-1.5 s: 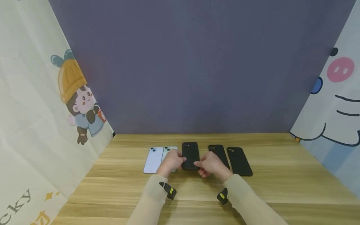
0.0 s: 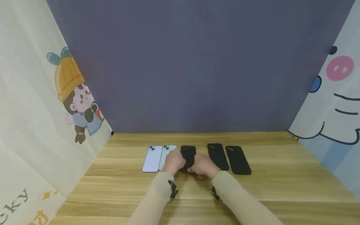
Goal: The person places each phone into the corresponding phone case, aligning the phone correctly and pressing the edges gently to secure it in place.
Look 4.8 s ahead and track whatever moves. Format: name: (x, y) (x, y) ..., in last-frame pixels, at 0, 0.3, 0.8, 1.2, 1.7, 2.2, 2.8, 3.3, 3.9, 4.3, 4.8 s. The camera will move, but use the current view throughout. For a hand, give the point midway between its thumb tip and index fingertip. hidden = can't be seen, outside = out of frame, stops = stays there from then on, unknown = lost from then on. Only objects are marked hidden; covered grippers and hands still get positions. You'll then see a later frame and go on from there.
left hand: (182, 162) (183, 162) (185, 164) (187, 163) (181, 162) (172, 160) (173, 159) (172, 159) (174, 161) stops

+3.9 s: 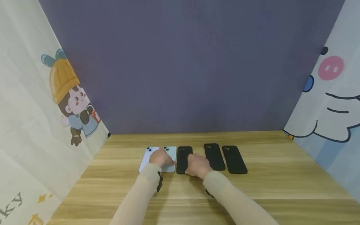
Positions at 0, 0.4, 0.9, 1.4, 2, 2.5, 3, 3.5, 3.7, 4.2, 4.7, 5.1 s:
left hand: (171, 161) (171, 162) (172, 162) (172, 160) (173, 160) (173, 160) (171, 159) (170, 158) (170, 159) (165, 158) (164, 156) (164, 155)

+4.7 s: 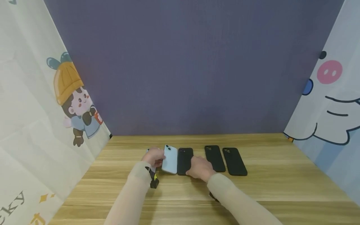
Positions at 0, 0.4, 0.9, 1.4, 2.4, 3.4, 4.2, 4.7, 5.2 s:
mint green phone: (170, 159) (170, 159) (173, 155) (178, 155) (188, 155) (193, 156) (189, 156) stops
black phone case: (215, 159) (215, 159) (215, 159) (215, 159) (213, 155) (210, 154) (207, 152) (206, 151) (203, 151)
left hand: (164, 157) (165, 156) (166, 152) (174, 155) (183, 157) (188, 159) (185, 158) stops
right hand: (190, 174) (196, 173) (199, 168) (205, 165) (213, 164) (209, 163) (209, 160) (207, 157) (205, 158)

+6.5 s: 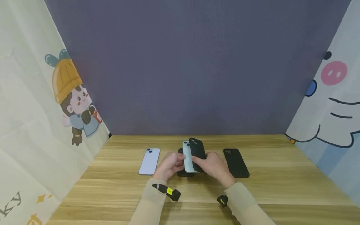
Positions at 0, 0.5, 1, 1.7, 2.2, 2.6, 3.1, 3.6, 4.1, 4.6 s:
right hand: (199, 161) (197, 160) (196, 160) (203, 158) (202, 158) (201, 158) (201, 158) (201, 158) (201, 158) (203, 156)

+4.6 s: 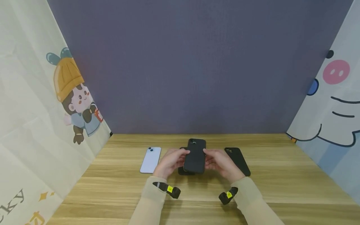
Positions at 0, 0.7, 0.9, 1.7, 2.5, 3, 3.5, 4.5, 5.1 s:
black phone case: (195, 156) (197, 161) (197, 161) (197, 162) (200, 166) (201, 170) stops
left hand: (192, 155) (194, 158) (195, 159) (195, 159) (198, 163) stops
right hand: (204, 154) (210, 149) (211, 149) (212, 150) (208, 149) (207, 152) (207, 153) (207, 152) (204, 156)

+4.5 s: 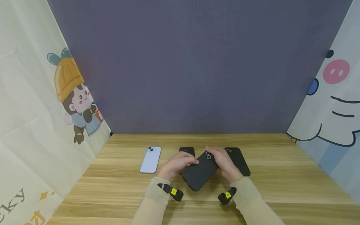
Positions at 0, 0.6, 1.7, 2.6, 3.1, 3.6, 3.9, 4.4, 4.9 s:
black phone case: (201, 170) (199, 170) (198, 163) (200, 155) (199, 154) (199, 153) (194, 148) stops
left hand: (200, 166) (198, 164) (193, 157) (188, 149) (188, 148) (187, 147) (183, 144) (184, 144) (186, 148)

